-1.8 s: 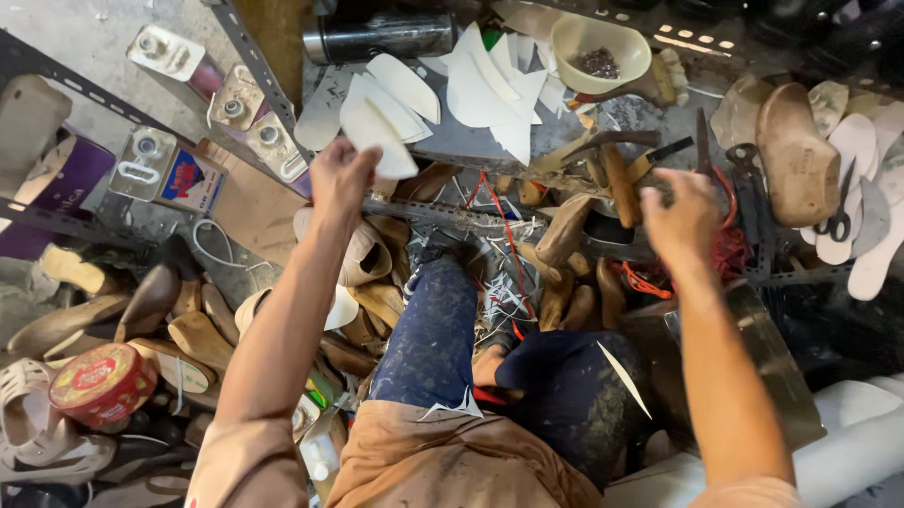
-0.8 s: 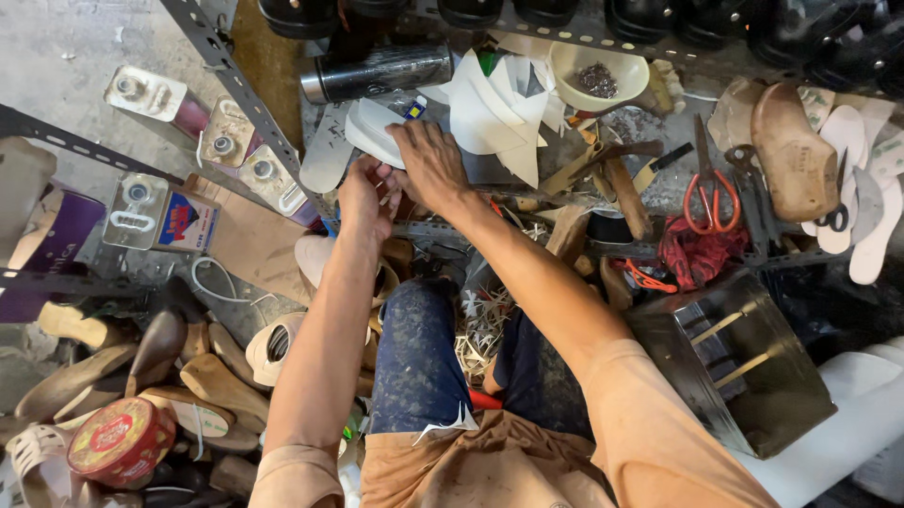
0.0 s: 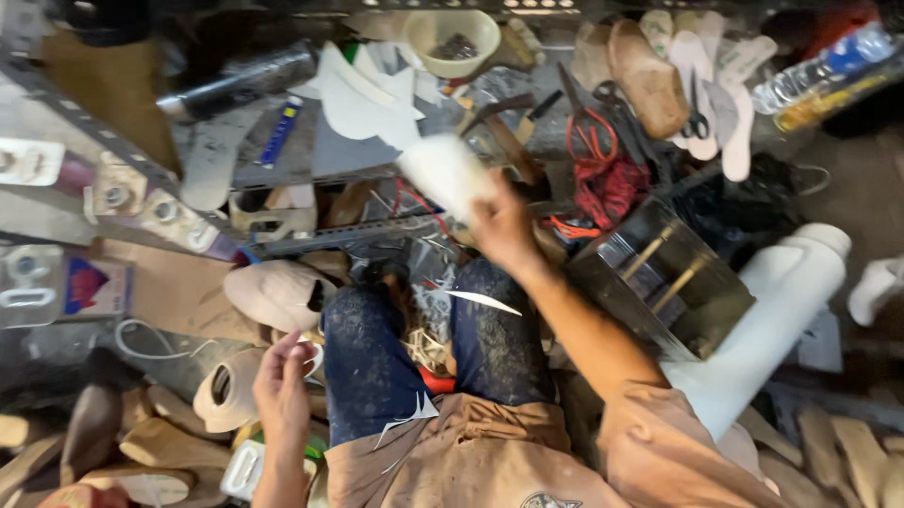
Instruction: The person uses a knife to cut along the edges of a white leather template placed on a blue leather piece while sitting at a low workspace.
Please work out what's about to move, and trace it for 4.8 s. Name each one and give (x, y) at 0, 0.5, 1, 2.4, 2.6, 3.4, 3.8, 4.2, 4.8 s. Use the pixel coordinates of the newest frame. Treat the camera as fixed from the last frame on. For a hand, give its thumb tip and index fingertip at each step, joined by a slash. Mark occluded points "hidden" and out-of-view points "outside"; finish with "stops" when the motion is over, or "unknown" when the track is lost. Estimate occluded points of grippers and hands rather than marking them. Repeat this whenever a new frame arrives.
stack of white leather cutouts: (445, 172) (541, 82) (558, 102) stops
red patterned zip bag: (610, 186) (610, 186) (610, 186) (627, 187) (607, 200) (599, 292) (502, 335) (492, 346) (469, 334)
left hand: (296, 348)/(297, 334) (336, 202)/(336, 193) (325, 143)/(328, 151) (385, 406)/(380, 399) unknown
right hand: (478, 200)/(484, 174) (538, 95)/(560, 53) (358, 108)/(394, 47) (611, 184)/(619, 188) (596, 196)/(602, 202) (657, 304)/(643, 288) (589, 338)/(569, 340) (535, 390)/(537, 385) (529, 417)/(533, 414)

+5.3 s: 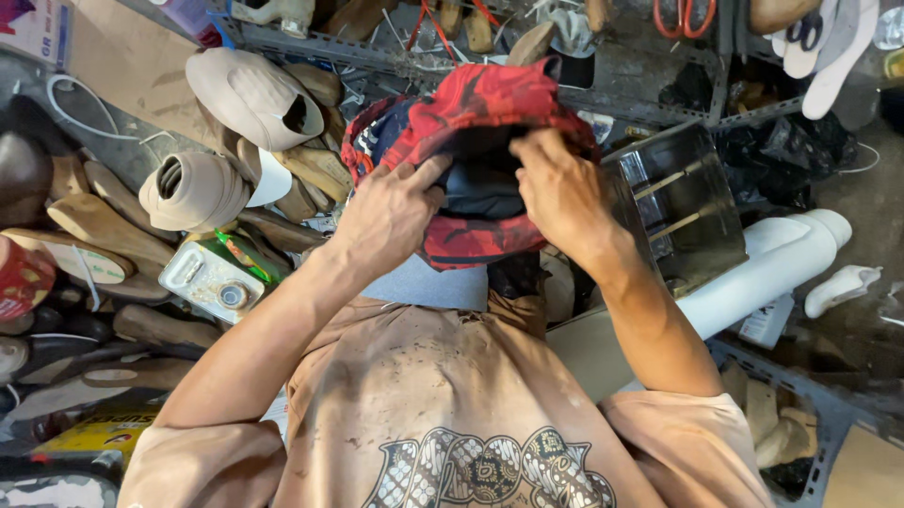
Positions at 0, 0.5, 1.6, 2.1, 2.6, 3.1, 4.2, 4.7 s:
red patterned zip bag: (470, 162) (471, 161) (485, 173) (499, 157) (499, 157) (492, 178) (483, 169) (477, 166)
flat steel knife: hidden hidden hidden (533, 284) (663, 226) (628, 162) (626, 143) (622, 139)
black knife sheath: hidden hidden (517, 222) (497, 219) outside hidden hidden hidden
left hand: (430, 207)/(433, 209) (466, 256)/(479, 241) (546, 328)/(557, 296) (502, 189)/(517, 169) outside (479, 199)/(489, 159) (439, 171)/(439, 171) (446, 147)/(440, 154)
right hand: (520, 173)/(510, 148) (508, 182)/(511, 183) (529, 186)/(545, 202) (530, 284)/(523, 293) (617, 244)/(615, 256) (582, 187)/(590, 185) (593, 174)/(595, 162) (588, 167)/(590, 155)

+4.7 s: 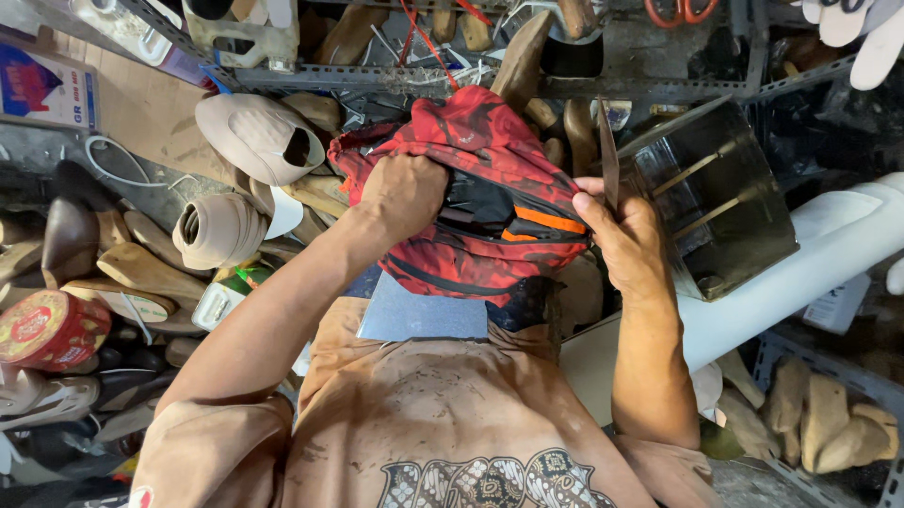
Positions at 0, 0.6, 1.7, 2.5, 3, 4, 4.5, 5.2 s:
flat steel knife: (609, 164) (687, 199) (521, 212) (477, 359) (491, 376) (537, 330) (487, 389) hidden
thin metal sharpening rod: hidden (424, 204) (410, 282) (446, 340) (460, 377) (477, 361) (467, 343) (468, 339)
left hand: (429, 181)/(424, 188) (436, 209)/(422, 202) (379, 321)/(373, 313) (389, 376)/(391, 366) (394, 414)/(396, 407) (432, 384)/(417, 372) (412, 365)/(411, 357) (417, 376)/(416, 358)
right hand: (572, 198)/(576, 181) (614, 211)/(608, 188) (528, 256)/(515, 235) (473, 358)/(490, 357) (484, 380)/(500, 372) (537, 359)/(542, 379) (504, 404)/(522, 414) (514, 349)/(525, 341)

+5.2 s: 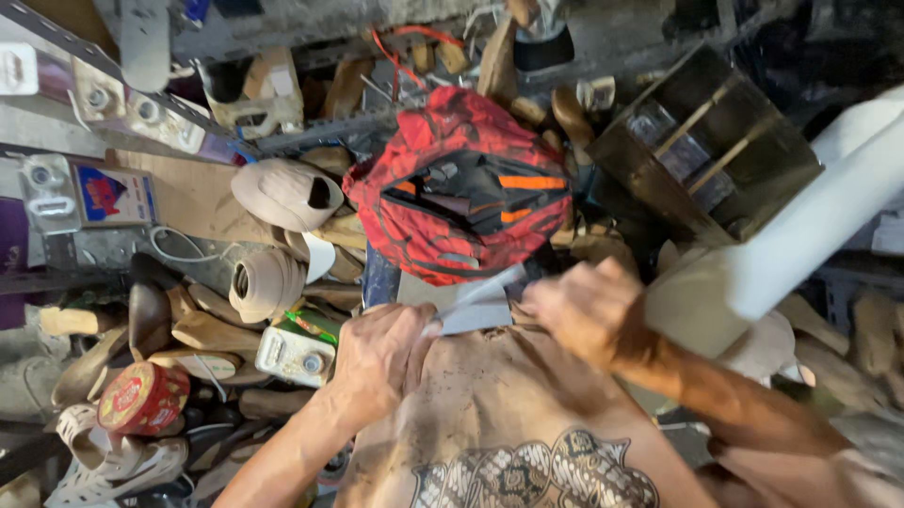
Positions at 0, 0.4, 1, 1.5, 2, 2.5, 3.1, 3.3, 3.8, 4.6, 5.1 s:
blue-grey cutting plate: (456, 303) (456, 303) (456, 303) (456, 303) (456, 303) (456, 303) (446, 302) (466, 254) (457, 228) stops
red patterned zip bag: (460, 186) (460, 186) (447, 194) (600, 86) (597, 60) (598, 51) stops
flat steel knife: hidden hidden (530, 190) (613, 142) hidden hidden (465, 258) (475, 195) (483, 213) (528, 191) (555, 178)
thin metal sharpening rod: (477, 295) (475, 287) (374, 250) (403, 272) (404, 274) (399, 247) (259, 245) (248, 251) (371, 266) (414, 308) (297, 175)
left hand: (437, 333)/(436, 323) (439, 333)/(431, 314) (366, 283)/(366, 310) (392, 303)/(387, 317) (392, 301)/(393, 308) (385, 281)/(389, 300) (278, 282)/(299, 273) (268, 291)/(292, 282) (353, 310)/(356, 315) (384, 350)/(385, 352) (302, 180)/(308, 195)
right hand: (524, 299)/(533, 291) (532, 296)/(535, 300) (516, 202)/(528, 194) (610, 77)/(612, 77) (634, 39)/(643, 35) (607, 113)/(613, 110) (464, 277)/(463, 259) (473, 219)/(480, 210) (486, 246)/(486, 249) (474, 294)/(482, 288) (552, 217)/(548, 202)

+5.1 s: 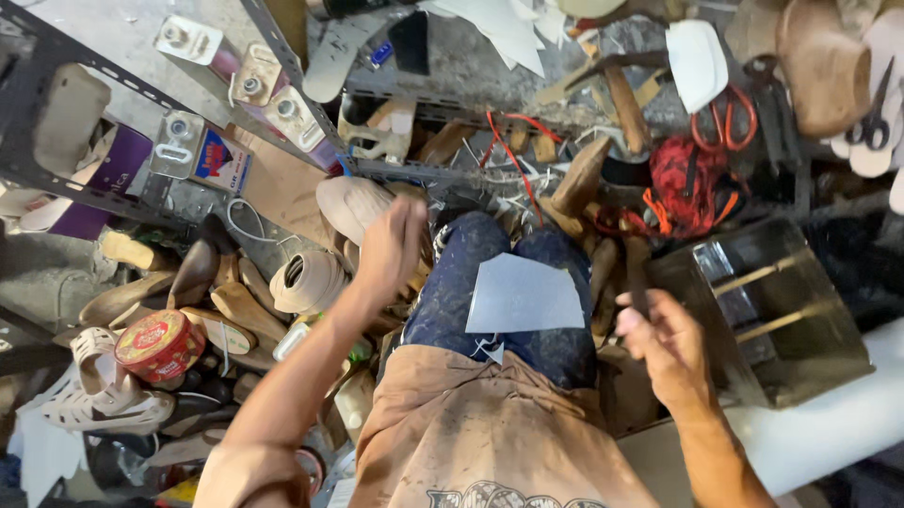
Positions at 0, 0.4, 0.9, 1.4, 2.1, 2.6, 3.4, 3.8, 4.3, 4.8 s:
blue-grey cutting plate: (524, 296) (524, 296) (528, 295) (519, 277) (517, 271) stops
flat steel knife: (637, 282) (629, 288) (592, 294) (631, 261) (735, 65) (693, 148) (627, 280) (626, 310) (558, 299) (556, 296)
thin metal sharpening rod: (424, 205) (436, 32) (451, 47) (451, 47) (451, 47) (451, 47) hidden hidden hidden hidden
curved white leather piece: hidden hidden hidden hidden (716, 59) (547, 218) (498, 274) (509, 270) stops
curved white leather piece: hidden hidden hidden hidden hidden (591, 189) (571, 377) stops
left hand: (423, 209)/(418, 222) (441, 51)/(424, 45) (504, 289)/(491, 254) (490, 264)/(484, 238) (466, 274)/(454, 247) (546, 230)/(551, 230) (488, 283)/(471, 261) (543, 327)/(536, 281) (540, 325)/(539, 284) (537, 321)/(539, 286)
right hand: (625, 315)/(623, 300) (612, 310)/(612, 297) (575, 311)/(581, 303) (607, 276)/(621, 267) (710, 83)/(717, 87) (604, 225)/(615, 248) (619, 318)/(624, 293) (614, 347)/(634, 312) (562, 333)/(570, 305) (560, 330)/(565, 304)

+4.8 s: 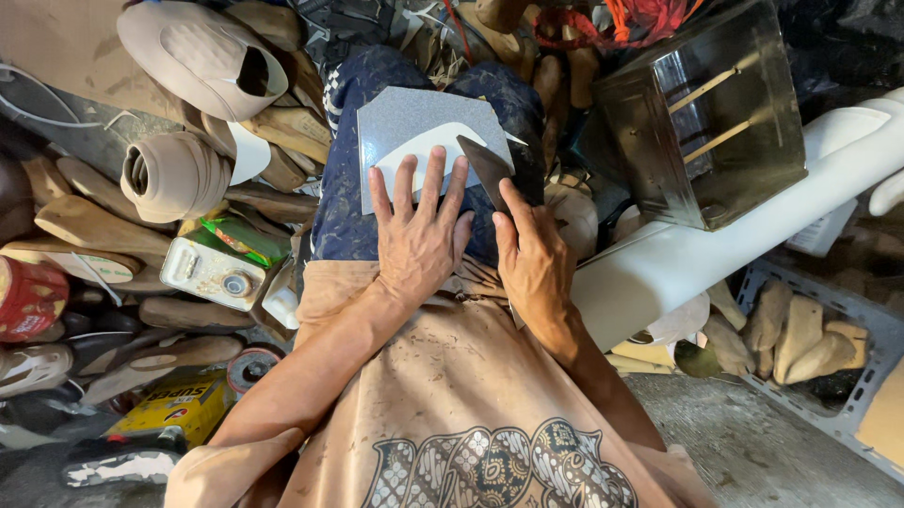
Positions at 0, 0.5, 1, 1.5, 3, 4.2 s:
left hand: (467, 207)/(464, 162) (467, 205)/(465, 161) (467, 206)/(466, 163) (465, 205)/(464, 162) (448, 208)/(472, 165) (456, 226)/(487, 184)
right hand: (498, 217)/(502, 182) (496, 206)/(497, 171) (505, 205)/(505, 169) (501, 200)/(498, 166) (508, 217)/(508, 181) (514, 209)/(507, 173)

